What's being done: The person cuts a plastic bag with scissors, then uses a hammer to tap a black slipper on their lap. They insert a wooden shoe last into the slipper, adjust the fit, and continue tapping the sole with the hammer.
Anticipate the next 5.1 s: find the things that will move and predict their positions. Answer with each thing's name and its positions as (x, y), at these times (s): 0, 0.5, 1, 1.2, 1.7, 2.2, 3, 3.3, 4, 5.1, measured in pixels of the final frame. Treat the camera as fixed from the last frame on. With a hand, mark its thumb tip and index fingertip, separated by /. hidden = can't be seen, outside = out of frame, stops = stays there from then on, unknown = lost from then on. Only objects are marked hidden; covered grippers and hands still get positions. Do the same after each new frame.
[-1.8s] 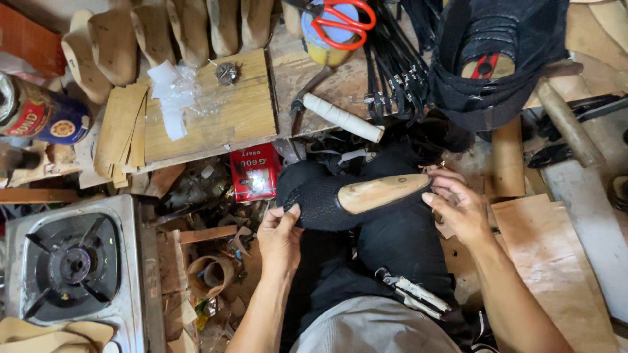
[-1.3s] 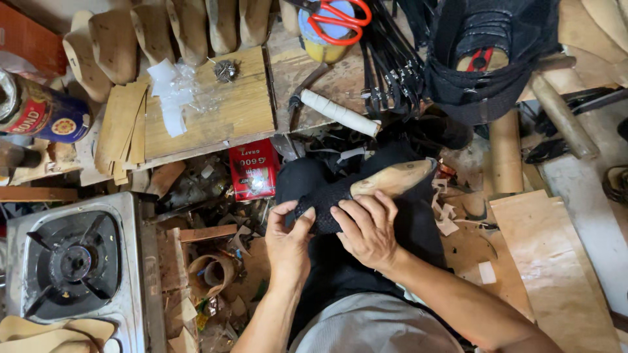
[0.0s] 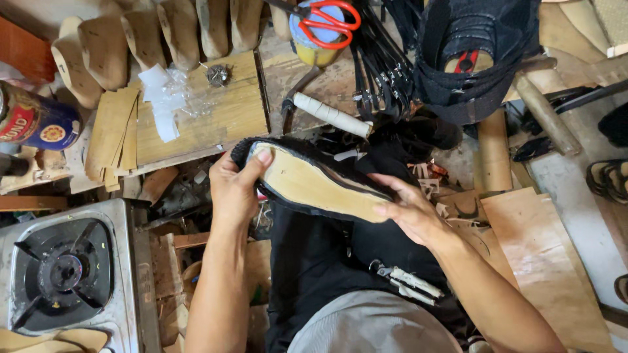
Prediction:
black woven slipper: (316, 178) (312, 198) (330, 234) (336, 234) (332, 231) (333, 230) (335, 233) (343, 237) (349, 242) (347, 251)
wooden shoe last: (316, 183) (314, 200) (331, 236) (338, 236) (333, 234) (334, 232) (336, 236) (343, 241) (349, 246) (346, 256)
pincers with white-wrapped handles: (406, 281) (406, 281) (406, 281) (406, 281) (406, 281) (406, 281) (418, 237) (374, 218) (378, 208) (361, 220)
left hand: (266, 154)/(266, 147) (269, 163)/(270, 160) (319, 198)/(317, 185) (330, 198)/(322, 180) (320, 197)/(319, 185) (320, 190)/(319, 181) (325, 197)/(327, 183) (336, 204)/(337, 187) (346, 211)/(344, 188) (337, 225)/(336, 196)
right hand: (381, 210)/(370, 180) (373, 214)/(362, 212) (374, 257)/(376, 242) (352, 233)/(359, 202) (335, 225)/(341, 197) (346, 231)/(351, 201) (404, 236)/(393, 213) (378, 227)/(366, 223) (377, 218)/(386, 221) (366, 231)/(378, 233)

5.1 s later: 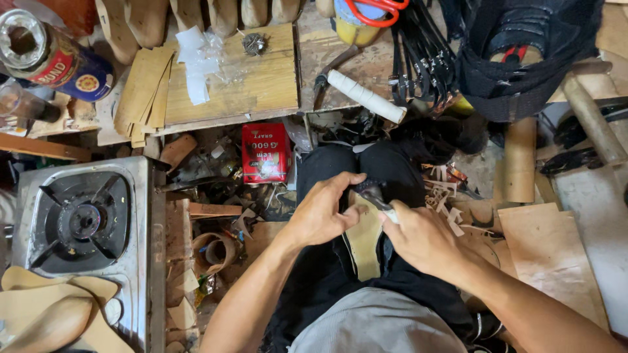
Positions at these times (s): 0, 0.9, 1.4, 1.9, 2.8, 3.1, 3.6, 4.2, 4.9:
black woven slipper: (365, 233) (359, 226) (334, 177) (348, 181) (340, 181) (332, 181) (348, 239) (359, 249) (358, 254)
wooden shoe last: (364, 238) (359, 228) (334, 179) (357, 164) (338, 182) (335, 183) (340, 259) (358, 283) (363, 289)
pincers with white-wrapped handles: (383, 206) (390, 233) (428, 288) stops
left hand: (359, 206)/(361, 178) (346, 202)/(345, 171) (286, 157)/(268, 124) (291, 180)/(313, 162) (300, 177)/(309, 163) (302, 177)/(304, 165) (322, 231)/(329, 206) (325, 235)/(337, 228) (323, 228)/(341, 226)
right hand: (385, 218)/(396, 222) (396, 248)/(397, 242) (425, 213)/(387, 211) (380, 220)/(394, 184) (373, 226)/(386, 198) (373, 229)/(381, 197) (401, 252)/(396, 231) (394, 232)/(397, 232) (390, 229)/(394, 229)

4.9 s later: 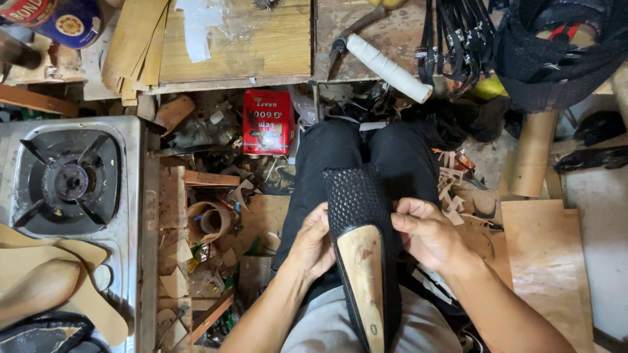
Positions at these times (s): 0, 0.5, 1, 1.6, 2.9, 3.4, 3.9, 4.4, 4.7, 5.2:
black woven slipper: (361, 240) (359, 237) (318, 172) (332, 184) (363, 229) (357, 232) (355, 237) (355, 242) (351, 237) (319, 171)
wooden shoe last: (363, 277) (365, 271) (328, 173) (335, 186) (367, 274) (357, 274) (356, 275) (357, 284) (356, 270) (315, 164)
left hand: (326, 211)/(346, 210) (321, 202)/(388, 217) (280, 152)/(330, 141) (284, 168)/(334, 153) (328, 225)/(329, 218) (318, 218)/(317, 220) (320, 217)/(320, 222) (321, 206)/(382, 218) (314, 199)/(382, 209) (291, 147)/(336, 137)
right hand: (397, 217)/(401, 218) (390, 205)/(388, 205) (363, 249)/(381, 206) (354, 250)/(384, 219) (387, 223)/(384, 205) (401, 220)/(404, 213) (392, 218)/(389, 216) (392, 222)/(388, 219) (383, 204)/(386, 206) (389, 223)/(383, 212)

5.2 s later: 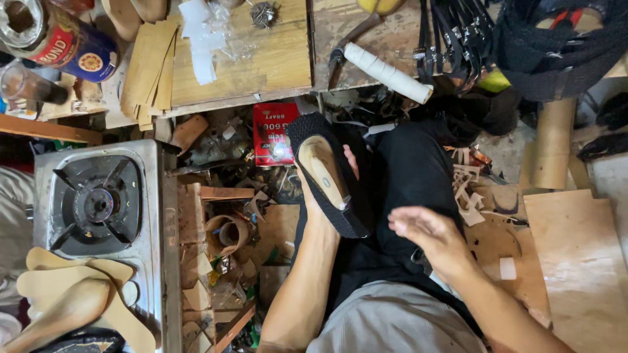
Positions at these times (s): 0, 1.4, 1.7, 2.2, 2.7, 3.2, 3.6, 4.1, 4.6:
black woven slipper: (328, 178) (356, 179) (353, 178) (349, 171) (363, 170) (368, 178) (399, 211) (396, 197) (404, 205)
wooden shoe last: (324, 172) (363, 166) (365, 167) (369, 172) (395, 171) (372, 152) (388, 169) (396, 224) (401, 220)
left hand: (299, 156)/(342, 143) (315, 160)/(355, 143) (308, 162)/(345, 144) (302, 167)/(352, 141) (342, 177)/(353, 142) (325, 161)/(356, 144) (354, 201)/(393, 197) (398, 220)/(413, 161) (415, 214)/(422, 166)
right hand: (401, 225)/(395, 214) (386, 219)/(382, 214) (388, 231)/(408, 185) (391, 216)/(409, 192) (420, 212)/(442, 185) (395, 238)/(448, 191) (398, 238)/(426, 195) (395, 208)/(404, 161) (436, 194)/(431, 174)

